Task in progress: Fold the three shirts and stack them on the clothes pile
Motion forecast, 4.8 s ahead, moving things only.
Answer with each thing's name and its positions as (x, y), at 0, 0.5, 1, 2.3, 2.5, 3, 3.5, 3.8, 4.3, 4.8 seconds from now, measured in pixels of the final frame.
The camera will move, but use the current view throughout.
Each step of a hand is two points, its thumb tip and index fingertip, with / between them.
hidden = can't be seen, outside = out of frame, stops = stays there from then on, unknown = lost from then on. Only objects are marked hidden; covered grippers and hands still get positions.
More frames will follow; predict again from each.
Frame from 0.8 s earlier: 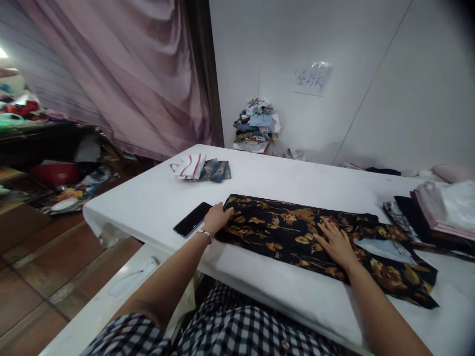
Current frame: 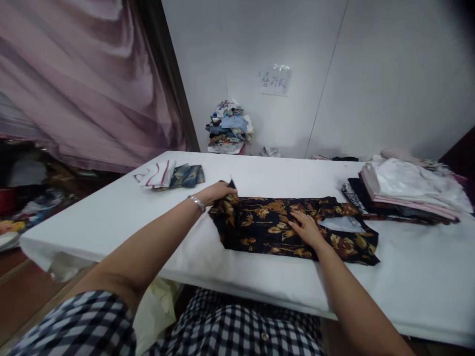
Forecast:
black and gold floral shirt: (281, 225) (292, 226) (270, 223) (255, 221) (258, 219) (259, 222) (270, 227) (274, 226) stops
left hand: (240, 193)/(237, 196) (247, 204)/(241, 203) (226, 209)/(224, 203) unknown
right hand: (290, 222)/(288, 214) (297, 218)/(294, 210) (292, 223)/(285, 218) (242, 234)/(236, 220) (240, 233)/(238, 217) (231, 225)/(236, 212) (279, 221)/(279, 213) (275, 224)/(278, 207) (289, 250)/(292, 239) (293, 254)/(290, 257)

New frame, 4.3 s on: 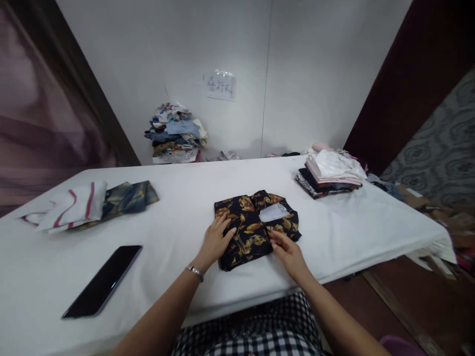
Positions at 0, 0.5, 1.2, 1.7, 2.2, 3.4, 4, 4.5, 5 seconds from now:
black and gold floral shirt: (254, 228) (256, 228) (254, 226) (250, 179) (243, 240) stops
left hand: (234, 228)/(232, 220) (242, 212)/(239, 203) (252, 201)/(250, 191) (224, 178)/(217, 161) (219, 265)/(209, 238) (236, 233)/(234, 221) (233, 221)/(231, 213) (221, 211)/(219, 202) (233, 223)/(231, 213)
right hand: (271, 244)/(270, 233) (276, 246)/(274, 250) (262, 233)/(266, 239) (279, 193)/(278, 186) (279, 252)/(272, 253) (256, 243)/(256, 227) (259, 232)/(259, 218) (257, 208)/(256, 203) (248, 219)/(249, 206)

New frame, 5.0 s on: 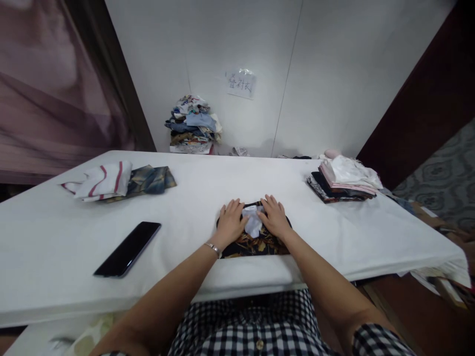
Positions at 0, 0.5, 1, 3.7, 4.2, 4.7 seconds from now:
black and gold floral shirt: (253, 231) (254, 232) (255, 229) (347, 162) (349, 165) (351, 167)
left hand: (246, 214)/(243, 205) (249, 219)/(245, 210) (246, 251)/(254, 236) unknown
right hand: (259, 212)/(261, 201) (258, 218)/(260, 207) (274, 242)/(270, 241) (361, 156)/(365, 149) unknown

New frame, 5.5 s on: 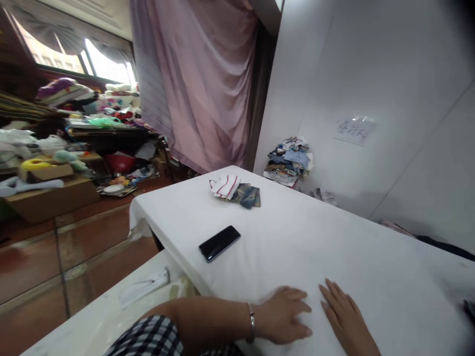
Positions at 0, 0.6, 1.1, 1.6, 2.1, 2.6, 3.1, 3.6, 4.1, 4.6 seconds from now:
white shirt with red stripes: (224, 186) (224, 187) (240, 175) (299, 251) (298, 247) (310, 256) (332, 266) (338, 270) (315, 268) (312, 275)
left hand: (314, 343)/(321, 310) (228, 198)/(226, 186) (235, 183)/(240, 177) (296, 246)/(298, 235) (307, 251)/(306, 253) (358, 322)/(365, 320) (301, 263)/(293, 248) (298, 249)/(296, 249) (260, 242)/(256, 239) (275, 262)/(277, 251)

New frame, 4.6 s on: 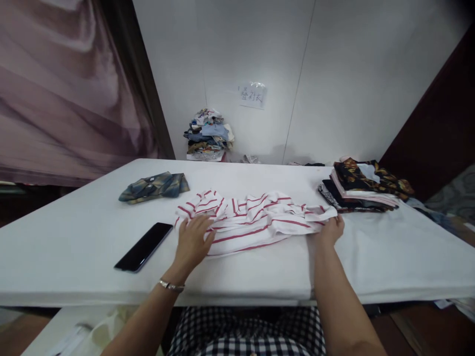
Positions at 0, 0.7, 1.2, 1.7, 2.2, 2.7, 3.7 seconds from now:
white shirt with red stripes: (249, 222) (238, 224) (238, 211) (232, 215) (238, 221) (238, 224) (235, 224)

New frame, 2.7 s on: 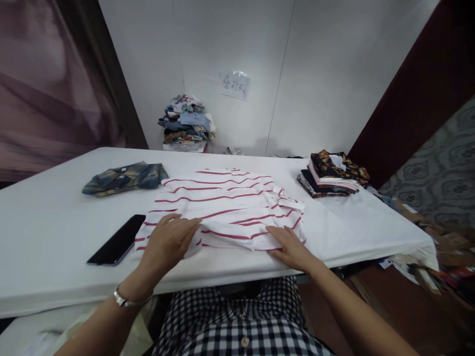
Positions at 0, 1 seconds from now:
left hand: (196, 226)/(201, 223) (204, 235)/(209, 223)

